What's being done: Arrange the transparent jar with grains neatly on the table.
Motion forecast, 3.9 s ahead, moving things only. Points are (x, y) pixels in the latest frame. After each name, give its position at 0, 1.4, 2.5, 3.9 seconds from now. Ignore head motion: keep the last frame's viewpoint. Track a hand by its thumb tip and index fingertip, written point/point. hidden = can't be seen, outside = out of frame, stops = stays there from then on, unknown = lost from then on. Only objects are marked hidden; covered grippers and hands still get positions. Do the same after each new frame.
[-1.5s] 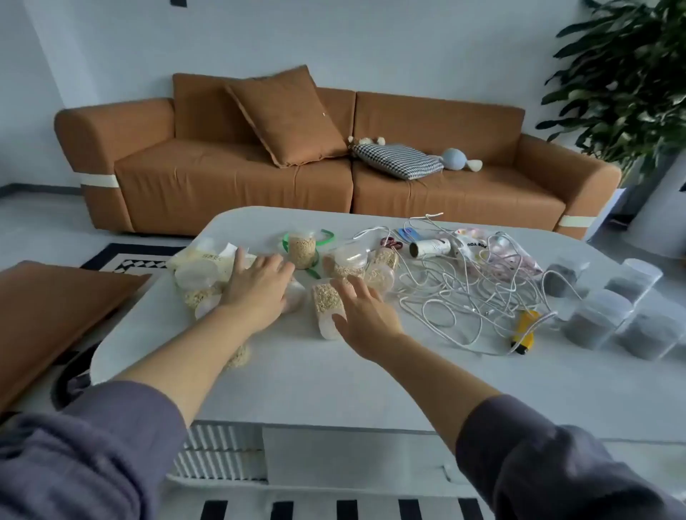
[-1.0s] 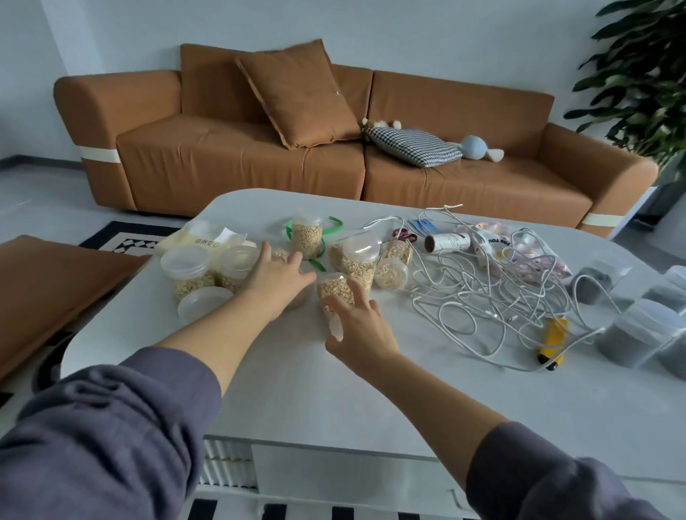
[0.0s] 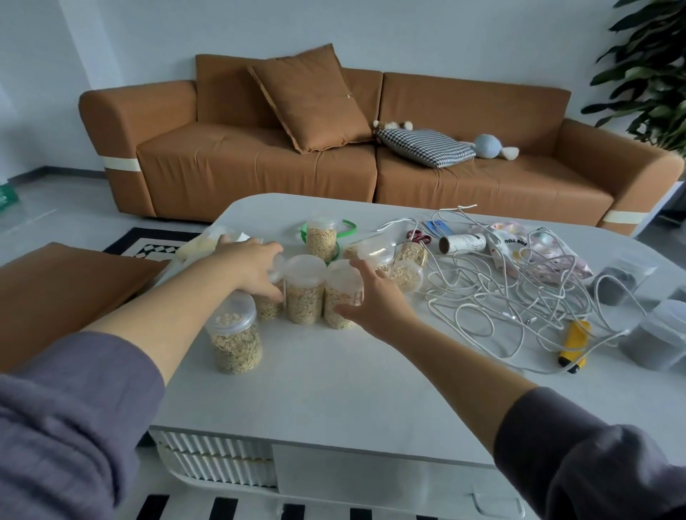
clear jar of grains: hidden (212, 281) (268, 301) (262, 301)
clear jar of grains: (268, 289) (259, 268) stops
clear jar of grains: (235, 333) (235, 333) (235, 333) (314, 344)
clear jar of grains: (343, 294) (342, 277) stops
clear jar of grains: (374, 258) (377, 276) (313, 304) (301, 299)
left hand: (285, 297)/(280, 246) (224, 274)/(212, 246) (272, 291)/(253, 276) (235, 295)/(225, 280)
right hand: (338, 306)/(351, 260) (377, 276)/(377, 236) (315, 295)/(327, 280) (308, 342)/(315, 300)

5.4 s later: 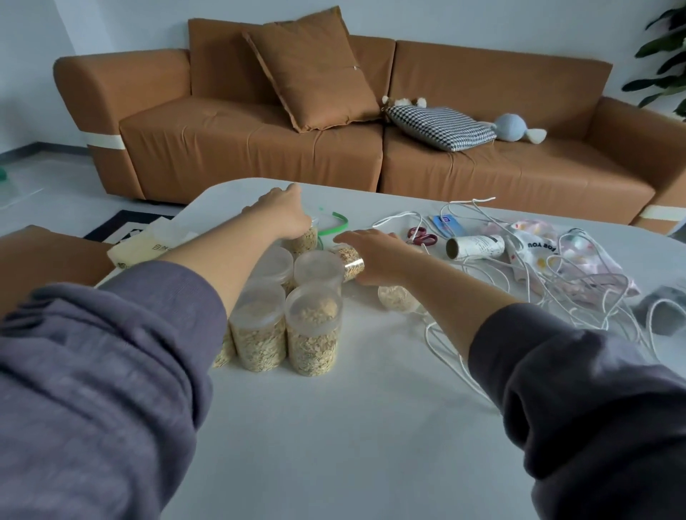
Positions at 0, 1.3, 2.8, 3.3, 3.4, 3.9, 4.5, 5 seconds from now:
clear jar of grains: (301, 236) (237, 237) (201, 379) (171, 354) stops
clear jar of grains: (345, 261) (309, 283) (225, 398) (242, 389) (242, 390) (234, 395) (221, 404) (217, 410)
clear jar of grains: (399, 292) hidden (394, 290) (397, 278) (391, 281) (309, 406) (289, 398) (289, 397)
left hand: (305, 220)/(294, 190) (253, 232)/(214, 131) (222, 328)/(227, 292) (278, 302)/(275, 267) (276, 303)/(275, 272) (266, 307)/(269, 278) (270, 333)/(272, 296) (267, 319)/(269, 288)
right hand: (356, 275)/(338, 236) (297, 271)/(355, 185) (384, 308)/(388, 282) (392, 308)/(382, 269) (398, 302)/(390, 261) (301, 411)/(337, 331) (336, 321)/(301, 349) (340, 317)/(303, 325)

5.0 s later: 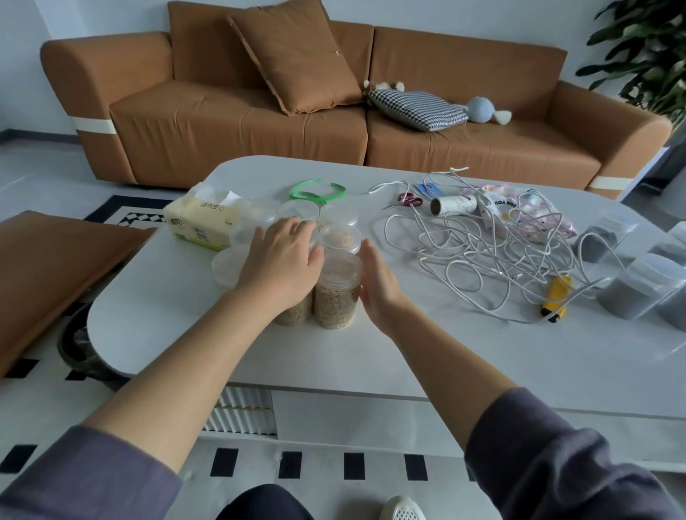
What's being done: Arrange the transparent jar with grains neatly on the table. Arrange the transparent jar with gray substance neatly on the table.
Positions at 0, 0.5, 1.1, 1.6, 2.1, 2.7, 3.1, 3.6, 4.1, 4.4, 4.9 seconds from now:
clear jar of gray powder: (603, 235) (603, 235) (603, 235) (603, 235) (603, 235) (603, 235) (603, 235) (603, 235) (604, 238) (625, 230) outside
clear jar of gray powder: (673, 244) (673, 244) (673, 244) (673, 244) (673, 244) (673, 244) (673, 244) (673, 244) (670, 252) (681, 241) outside
clear jar of gray powder: (640, 286) (640, 286) (640, 286) (640, 286) (640, 286) (640, 286) (659, 288) outside outside stops
clear jar of gray powder: (674, 307) (674, 307) (674, 307) (674, 307) (674, 307) (674, 307) (674, 307) outside outside stops
yellow utility knife: (555, 298) (555, 298) (574, 291) (571, 318) (619, 343) outside outside stops
left hand: (315, 241)/(310, 224) (446, 286)/(454, 274) (585, 320)/(579, 313) (601, 345)/(565, 325) (567, 320)/(569, 320) outside (667, 295)/(659, 260) outside/(666, 244) (626, 232)/(621, 206) (645, 226)/(637, 196) outside
right hand: (363, 244)/(336, 251) (500, 274)/(484, 262) outside/(676, 326) (602, 308)/(605, 322) (639, 348)/(653, 337) outside outside outside (678, 244)/(681, 218) outside outside

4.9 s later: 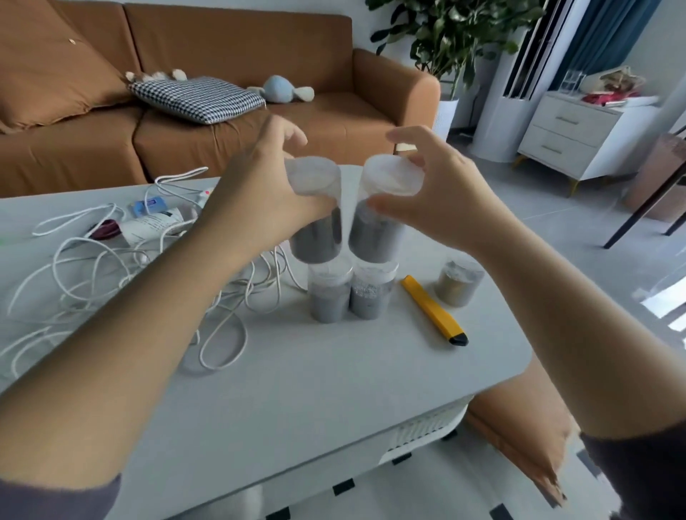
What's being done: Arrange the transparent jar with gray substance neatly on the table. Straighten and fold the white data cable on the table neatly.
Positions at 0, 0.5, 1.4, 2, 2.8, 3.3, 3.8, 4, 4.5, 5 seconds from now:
clear jar of gray powder: (314, 210) (334, 327) (339, 315) (335, 312) (337, 310) (343, 309) (343, 306) (342, 304) (344, 310) (346, 317)
clear jar of gray powder: (383, 209) (381, 324) (387, 315) (391, 309) (395, 300) (390, 293) stops
clear jar of gray powder: (461, 278) (461, 278) (460, 246) (387, 332) (373, 353) (377, 352) (385, 346) (383, 345) (388, 350) (388, 350)
white data cable: (113, 284) (113, 284) (113, 284) (113, 284) (113, 284) (113, 284) (113, 284) (113, 284) (113, 284) (131, 299)
left hand: (340, 198)/(306, 144) (356, 329)/(325, 294) (350, 346)/(310, 286) (342, 348)/(325, 293) (315, 275)/(320, 274) (311, 277)/(311, 264) (319, 305)/(310, 280) (317, 302)/(308, 282) (236, 353)/(245, 341) (139, 365)/(168, 348)
right hand: (372, 196)/(387, 131) (371, 331)/(380, 281) (451, 237)/(468, 199) (368, 321)/(371, 259) (416, 299)/(426, 277) (406, 278)/(391, 263) (422, 287)/(408, 265) (420, 286)/(406, 267) (269, 279)/(259, 245) (210, 325)/(205, 309)

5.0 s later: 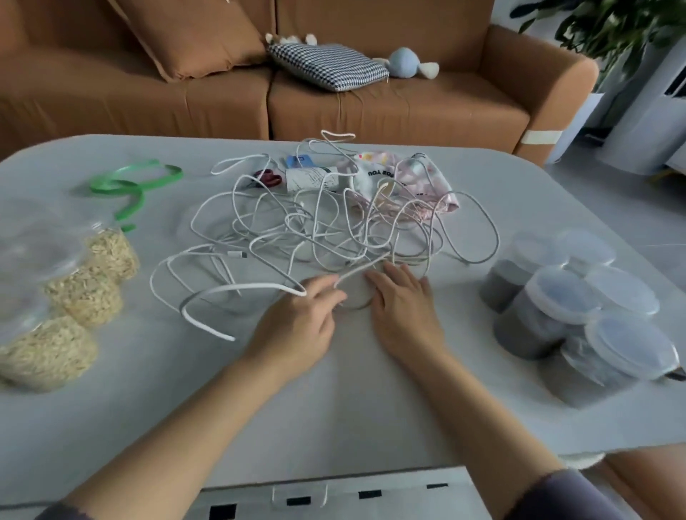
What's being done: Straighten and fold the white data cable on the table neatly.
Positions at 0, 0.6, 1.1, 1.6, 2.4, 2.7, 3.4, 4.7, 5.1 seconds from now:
white data cable: (316, 247) (269, 229) (288, 242) (254, 244) (295, 235) (295, 226) (300, 238) (290, 246) (295, 243)
left hand: (327, 312)/(341, 302) (305, 255)/(321, 255) (321, 296)/(314, 305) (269, 315)/(268, 324) (216, 230)/(209, 225) (243, 236)/(264, 221) (281, 272)/(293, 286) (249, 239)/(252, 246) (268, 228)/(256, 243)
right hand: (376, 289)/(367, 271) (380, 289)/(371, 276) (384, 279)/(366, 253) (228, 256)/(228, 255) (357, 236)/(340, 236) (344, 230)/(352, 254) (334, 244)/(335, 221) (340, 231)/(347, 255) (319, 240)/(300, 230)

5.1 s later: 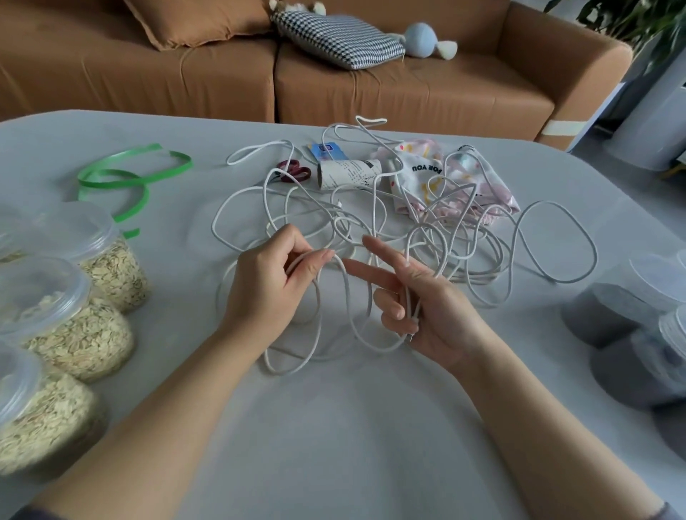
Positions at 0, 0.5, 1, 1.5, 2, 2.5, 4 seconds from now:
white data cable: (364, 268) (358, 270) (377, 254) (388, 259) (387, 270) (394, 282) (406, 257)
left hand: (326, 246)/(306, 263) (322, 246)/(311, 260) (322, 251)/(317, 261) (353, 274)/(341, 290) (355, 297)/(339, 305) (331, 276)/(337, 273) (294, 228)/(298, 245)
right hand: (389, 262)/(359, 246) (369, 278)/(336, 267) (445, 241)/(439, 249) (403, 257)/(388, 239) (448, 239)/(458, 280) (397, 315)/(411, 297) (452, 237)/(440, 242)

